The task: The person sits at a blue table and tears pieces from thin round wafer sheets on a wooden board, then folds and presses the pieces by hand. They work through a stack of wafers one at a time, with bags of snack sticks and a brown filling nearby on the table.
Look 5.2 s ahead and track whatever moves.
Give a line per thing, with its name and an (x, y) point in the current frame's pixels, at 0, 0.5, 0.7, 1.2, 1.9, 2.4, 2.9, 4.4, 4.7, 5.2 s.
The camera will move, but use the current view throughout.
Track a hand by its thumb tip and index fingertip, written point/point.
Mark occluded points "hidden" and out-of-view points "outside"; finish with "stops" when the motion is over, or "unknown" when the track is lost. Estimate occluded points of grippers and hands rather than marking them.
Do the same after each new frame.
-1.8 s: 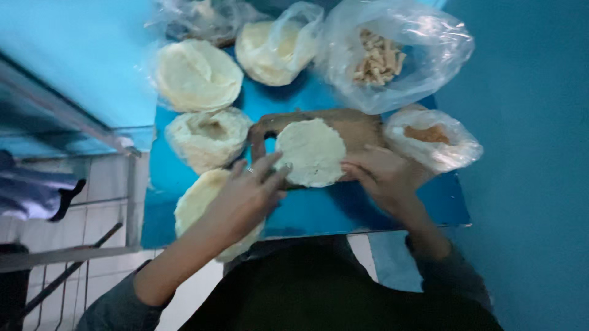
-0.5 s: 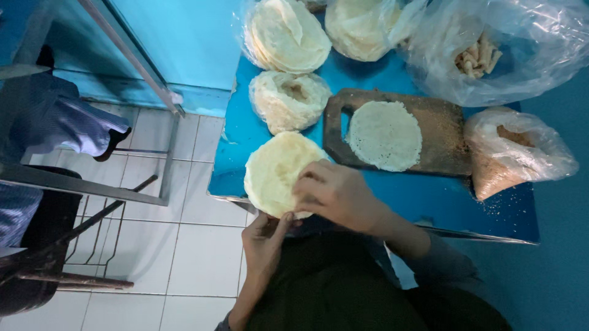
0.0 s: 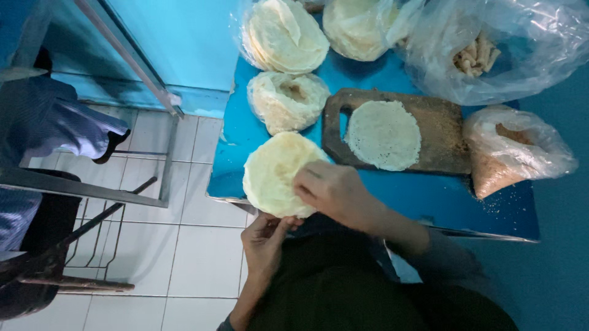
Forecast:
stack of round wafer sheets: (283, 176) (282, 177) (284, 177) (287, 182) (301, 171) (324, 151) stops
thin round wafer sheet: (283, 174) (281, 169) (281, 168) (280, 156) (312, 150) (284, 162) (280, 161) (313, 137) (323, 127) (304, 138)
left hand: (289, 219)/(290, 212) (289, 217)/(290, 213) (288, 219)/(288, 214) (284, 211)/(288, 208) (297, 147)/(279, 113) (267, 203)/(268, 177) (216, 205)/(213, 196) (287, 169)/(288, 133) (292, 163)/(285, 126) (281, 169)/(264, 131)
right hand: (295, 194)/(300, 187) (299, 187)/(300, 181) (301, 185)/(301, 182) (298, 144)/(300, 139) (328, 108)/(322, 115) (344, 170)/(329, 164) (315, 175)/(312, 168) (327, 99)/(321, 100) (330, 100)/(323, 100) (313, 89)/(301, 91)

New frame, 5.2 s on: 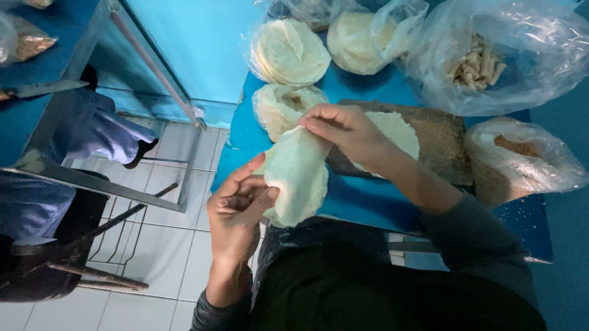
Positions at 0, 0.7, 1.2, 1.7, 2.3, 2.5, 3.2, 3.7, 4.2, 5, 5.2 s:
thin round wafer sheet: (296, 168) (286, 171) (296, 152) (299, 180) (286, 174) (274, 172) (284, 162) (292, 145) (307, 154) (313, 153) (307, 153)
left hand: (275, 195)/(262, 160) (275, 171)/(253, 141) (310, 185)/(291, 170) (281, 185)/(283, 174) (272, 181)/(261, 166) (257, 174)/(249, 161) (287, 184)/(256, 149) (271, 154)/(274, 155) (278, 170)/(281, 168) (297, 144)/(297, 140) (279, 139)/(279, 134)
right hand: (305, 126)/(295, 127) (300, 168)/(297, 166) (302, 144)/(297, 142) (307, 168)/(302, 155) (302, 202)/(302, 171) (303, 205)/(301, 172) (296, 172)/(297, 164) (319, 144)/(318, 141) (321, 134)/(315, 123) (324, 134)/(314, 131) (320, 136)/(318, 131)

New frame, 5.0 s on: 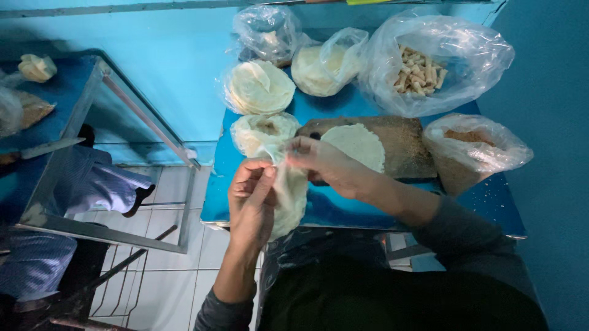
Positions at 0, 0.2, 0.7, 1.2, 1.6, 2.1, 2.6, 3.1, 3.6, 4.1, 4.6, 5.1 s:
thin round wafer sheet: (287, 175) (282, 176) (290, 184) (335, 157) (434, 158) (365, 142) (359, 146) (366, 141) (360, 142) (361, 136) (358, 134) (357, 131)
thin round wafer sheet: hidden hidden hidden (273, 165) (266, 192) (273, 189) stops
left hand: (271, 169)/(270, 165) (254, 166)/(254, 162) (268, 162)/(268, 158) (242, 147)/(242, 144) (254, 178)/(251, 166) (290, 167)/(314, 133) (344, 182)/(367, 141) (346, 140)/(346, 140) (337, 140)/(345, 115) (337, 138)/(336, 113) (332, 139)/(328, 118) (334, 137)/(330, 116)
right hand: (295, 157)/(287, 156) (293, 159)/(291, 155) (302, 165)/(287, 157) (384, 146)/(356, 141) (435, 144)/(424, 133) (360, 142)/(355, 139) (371, 143)/(362, 139) (368, 111)/(368, 113) (361, 113)/(364, 109) (369, 117)/(370, 102) (374, 161)/(378, 157) (379, 151)/(383, 146)

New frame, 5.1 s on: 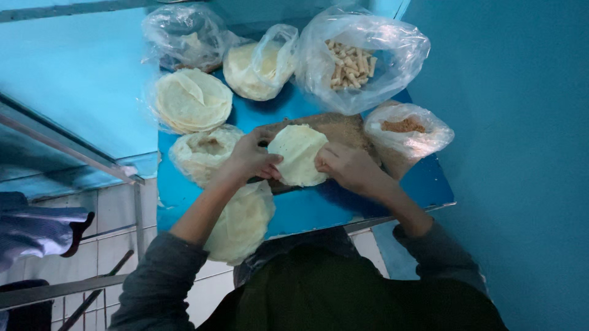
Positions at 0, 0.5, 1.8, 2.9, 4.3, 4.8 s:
thin round wafer sheet: (299, 155) (300, 153) (298, 150) (287, 133) stops
thin round wafer sheet: (237, 222) (237, 222) (237, 222) (237, 222) (296, 171) (298, 127)
left hand: (280, 160)/(273, 138) (282, 152)/(275, 137) (282, 163)/(275, 137) (279, 209)/(300, 182) (273, 173)/(278, 152) (268, 140)/(273, 131)
right hand: (320, 172)/(322, 166) (313, 179)/(319, 173) (319, 181)/(320, 174) (354, 155)/(347, 149) (305, 161)/(289, 142) (323, 125)/(314, 109)

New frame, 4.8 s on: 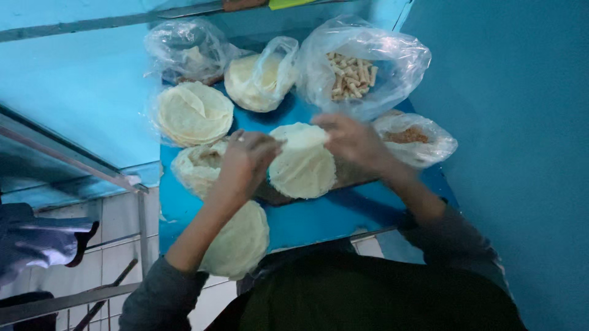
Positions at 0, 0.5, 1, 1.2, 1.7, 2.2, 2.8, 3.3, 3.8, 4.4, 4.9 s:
stack of round wafer sheets: (230, 239) (230, 239) (230, 239) (230, 239) (230, 239) (230, 239) (229, 236) (225, 233) (209, 230) (204, 223) (204, 223)
thin round wafer sheet: (302, 147) (303, 166) (304, 166) (303, 167) (303, 161) stops
thin round wafer sheet: hidden hidden hidden hidden hidden hidden (229, 233) (225, 229) (212, 225) (209, 217) (205, 217)
left hand: (273, 159)/(277, 151) (275, 189)/(288, 176) (279, 194)/(296, 183) (278, 197)/(294, 185) (284, 202)/(298, 189) (285, 205)/(300, 192) (110, 277)/(109, 270) (239, 269)/(223, 269) (198, 261)/(183, 250) (243, 260)/(232, 254) (236, 248)/(233, 241)
right hand: (326, 144)/(317, 129) (324, 183)/(310, 173) (332, 181)/(323, 177) (334, 183)/(327, 182) (330, 190)/(326, 185) (333, 193)/(327, 188) (258, 258)/(249, 248) (252, 240)/(249, 235) (233, 235)/(232, 228) (233, 222)/(237, 220) (224, 217)/(229, 214)

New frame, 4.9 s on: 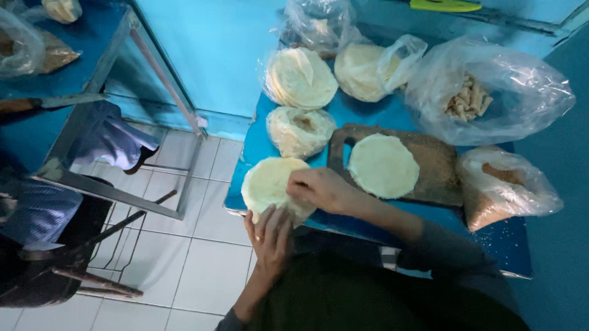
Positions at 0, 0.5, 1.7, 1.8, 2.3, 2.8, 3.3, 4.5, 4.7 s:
thin round wafer sheet: (275, 185) (272, 182) (397, 160) (411, 144) (389, 157) (396, 157) (404, 151) stops
thin round wafer sheet: hidden hidden (303, 187) (303, 187) (303, 187) (303, 187) (303, 187) (284, 139) (314, 99)
left hand: (287, 223)/(289, 215) (294, 224)/(286, 213) (386, 161)/(394, 147) (386, 131)/(389, 120) (362, 176)/(366, 169) (366, 191)/(377, 172) (334, 182)/(346, 154) (306, 214)/(301, 196) (304, 215)/(300, 196)
right hand: (291, 191)/(293, 191) (284, 191)/(286, 177) (421, 149)/(415, 126) (429, 125)/(429, 108) (401, 179)/(393, 167) (418, 193)/(406, 177) (383, 188)/(383, 173) (294, 116)/(297, 112) (322, 59)/(321, 55)

